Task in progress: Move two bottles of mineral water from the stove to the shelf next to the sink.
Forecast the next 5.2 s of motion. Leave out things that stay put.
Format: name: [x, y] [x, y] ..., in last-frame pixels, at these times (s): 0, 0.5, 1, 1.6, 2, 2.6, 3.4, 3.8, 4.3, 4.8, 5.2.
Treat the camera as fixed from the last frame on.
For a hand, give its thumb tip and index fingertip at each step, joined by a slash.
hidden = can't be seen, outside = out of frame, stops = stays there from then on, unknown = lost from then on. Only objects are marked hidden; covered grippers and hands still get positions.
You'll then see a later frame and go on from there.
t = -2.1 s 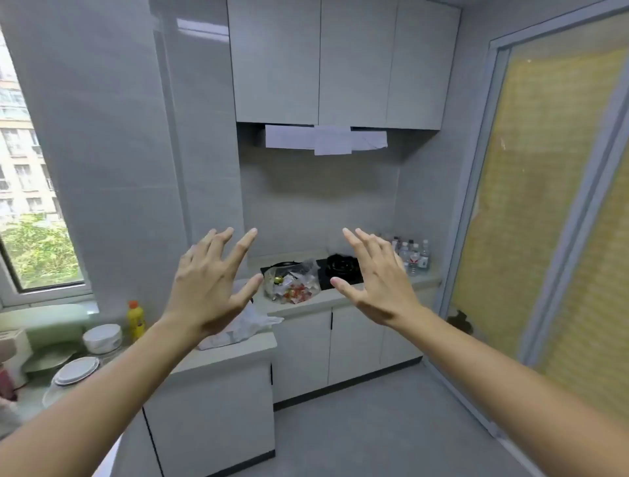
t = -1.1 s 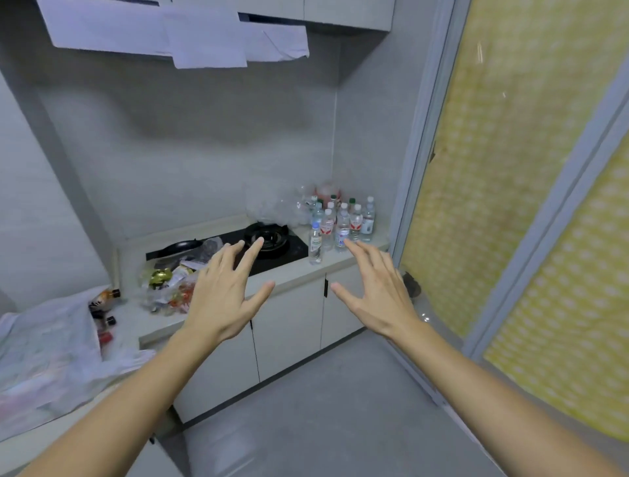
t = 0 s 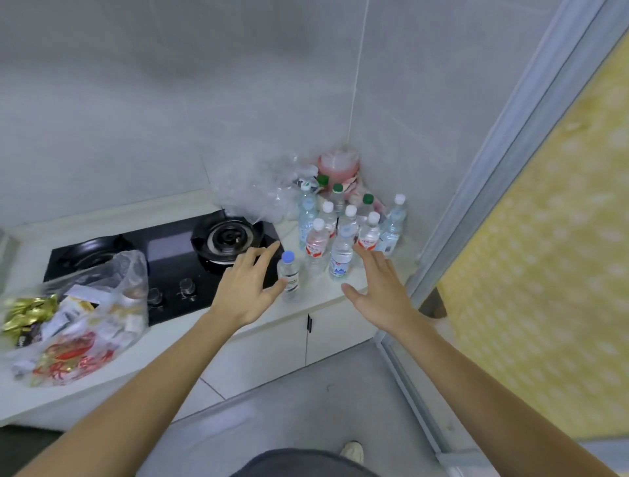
blue-capped water bottle with white and green label: [288, 274] [288, 274] [290, 273] [260, 284] [252, 291] [239, 300] outside hidden hidden hidden hidden
clear water bottle with blue picture label: [341, 256] [341, 256] [339, 251] [290, 267] [285, 268] [277, 269] outside hidden hidden hidden hidden
left hand: [285, 278]/[274, 245] [300, 271]/[295, 250] [301, 275]/[292, 257] [272, 281]/[260, 267] [267, 291]/[248, 275] [258, 299]/[245, 292] outside unknown
right hand: [344, 285]/[355, 248] [344, 244]/[342, 226] [345, 245]/[342, 236] [295, 260]/[286, 251] [281, 274]/[280, 253] [277, 284]/[272, 264] outside unknown

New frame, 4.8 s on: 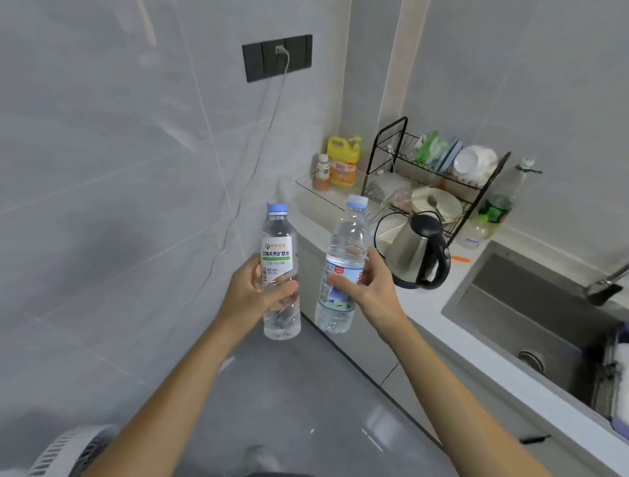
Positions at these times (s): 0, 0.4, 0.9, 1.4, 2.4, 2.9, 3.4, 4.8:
blue-capped water bottle with white and green label: [280, 272] [297, 184] [334, 147] [351, 165] [363, 173] [362, 172] [366, 172] [365, 162]
clear water bottle with blue picture label: [343, 266] [338, 186] [366, 150] [379, 162] [377, 178] [374, 171] [376, 173] [375, 165]
left hand: [293, 288]/[285, 266] [307, 199]/[300, 187] [341, 163]/[337, 150] [354, 181]/[352, 170] [364, 186]/[369, 176] [367, 177]/[374, 171] [370, 179]/[375, 172] [370, 168]/[378, 158]
right hand: [329, 278]/[344, 255] [331, 204]/[344, 189] [357, 170]/[372, 158] [368, 178]/[386, 168] [371, 193]/[388, 185] [380, 178]/[388, 175] [383, 180]/[389, 175] [380, 172]/[390, 170]

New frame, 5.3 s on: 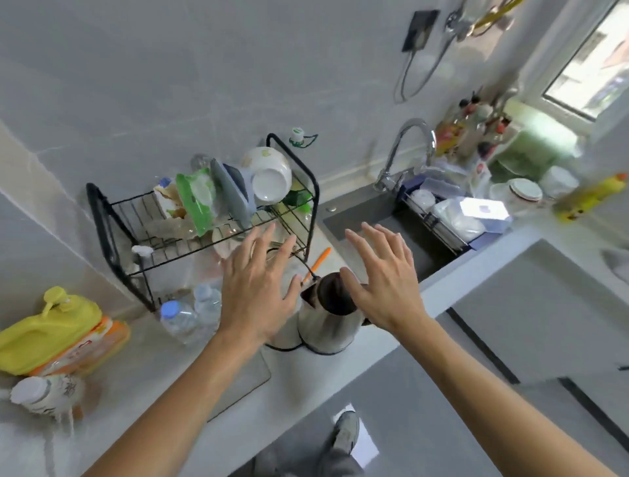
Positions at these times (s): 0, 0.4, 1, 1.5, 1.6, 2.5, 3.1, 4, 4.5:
left hand: [298, 274]/[290, 237] [576, 335]/[580, 286] outside outside outside outside outside outside outside
right hand: [343, 267]/[348, 232] outside outside outside outside outside outside outside outside

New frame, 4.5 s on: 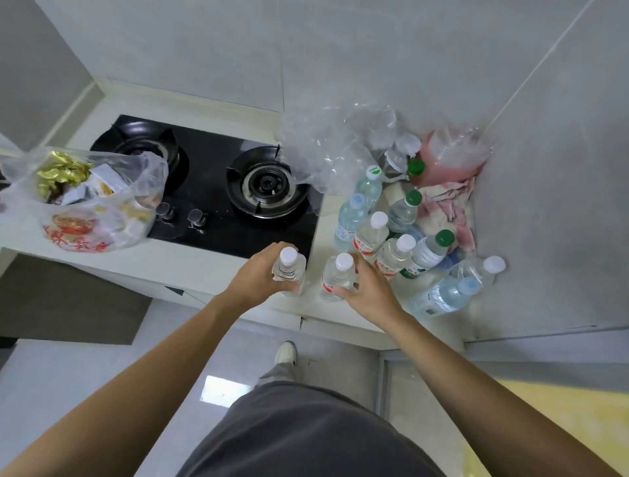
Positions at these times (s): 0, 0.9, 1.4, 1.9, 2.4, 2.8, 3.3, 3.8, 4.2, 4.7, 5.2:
white-capped water bottle with red label: [289, 272] [238, 291] outside outside hidden hidden hidden hidden hidden hidden hidden
white-capped water bottle with red label: [337, 277] [298, 280] [80, 362] outside hidden hidden hidden hidden hidden hidden hidden
left hand: [300, 291]/[297, 257] [254, 303]/[238, 275] outside unknown
right hand: [328, 288]/[340, 262] [285, 302]/[292, 270] [58, 407]/[57, 358] outside unknown

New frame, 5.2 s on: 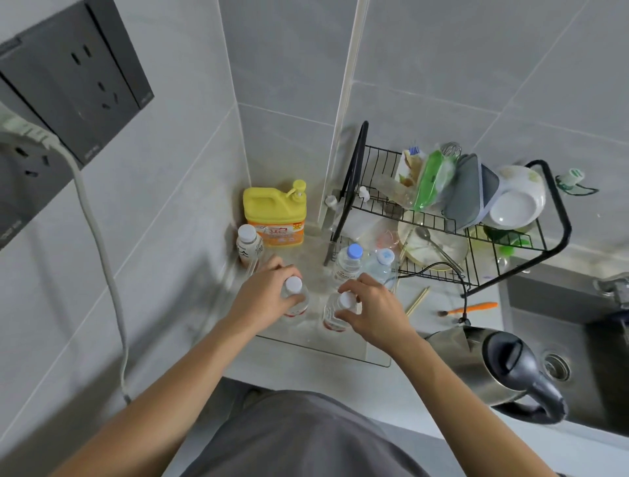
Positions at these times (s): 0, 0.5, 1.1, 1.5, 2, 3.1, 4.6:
white-capped water bottle with red label: [294, 298] [285, 284] [296, 256] [295, 254] [296, 254] [321, 264] hidden
white-capped water bottle with red label: [340, 311] [320, 286] [322, 262] [322, 260] [320, 260] [344, 264] hidden
left hand: [305, 297]/[298, 283] [292, 277]/[285, 271] [300, 245]/[302, 238] [298, 243]/[301, 239] [301, 241]/[301, 236] [423, 294]/[423, 253] unknown
right hand: [335, 314]/[341, 294] [321, 277]/[321, 259] [332, 250]/[328, 236] [332, 250]/[333, 239] [324, 250]/[326, 234] [491, 350]/[517, 313] unknown

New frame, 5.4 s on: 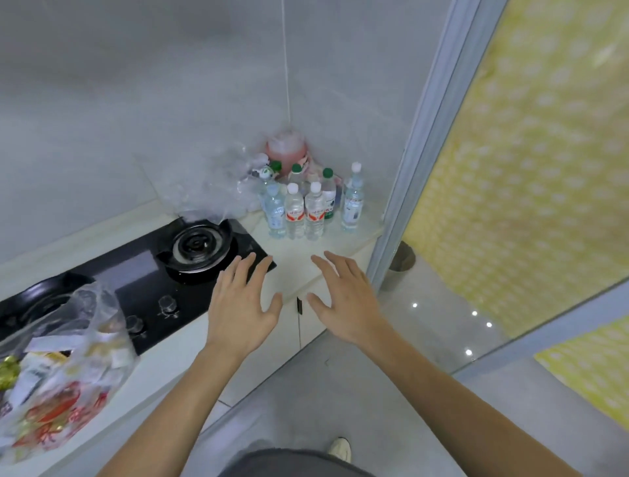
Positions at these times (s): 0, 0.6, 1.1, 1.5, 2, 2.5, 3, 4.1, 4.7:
white-capped water bottle with red label: [314, 209] [314, 209] [317, 208] [312, 220] [286, 249] [282, 264] [238, 305] hidden hidden
pale blue tinted water bottle: [352, 205] [352, 205] [351, 206] [338, 211] [310, 228] [308, 238] [271, 249] hidden hidden
left hand: [278, 295]/[265, 259] [319, 214]/[312, 193] [323, 197]/[319, 188] [313, 206]/[306, 200] [289, 234]/[279, 223] [301, 253]/[279, 250] [263, 279]/[247, 285] unknown
right hand: [310, 293]/[316, 256] [346, 210]/[354, 190] [350, 194]/[354, 184] [339, 197]/[339, 193] [312, 220]/[305, 207] [307, 245]/[304, 227] [280, 254]/[270, 241] unknown

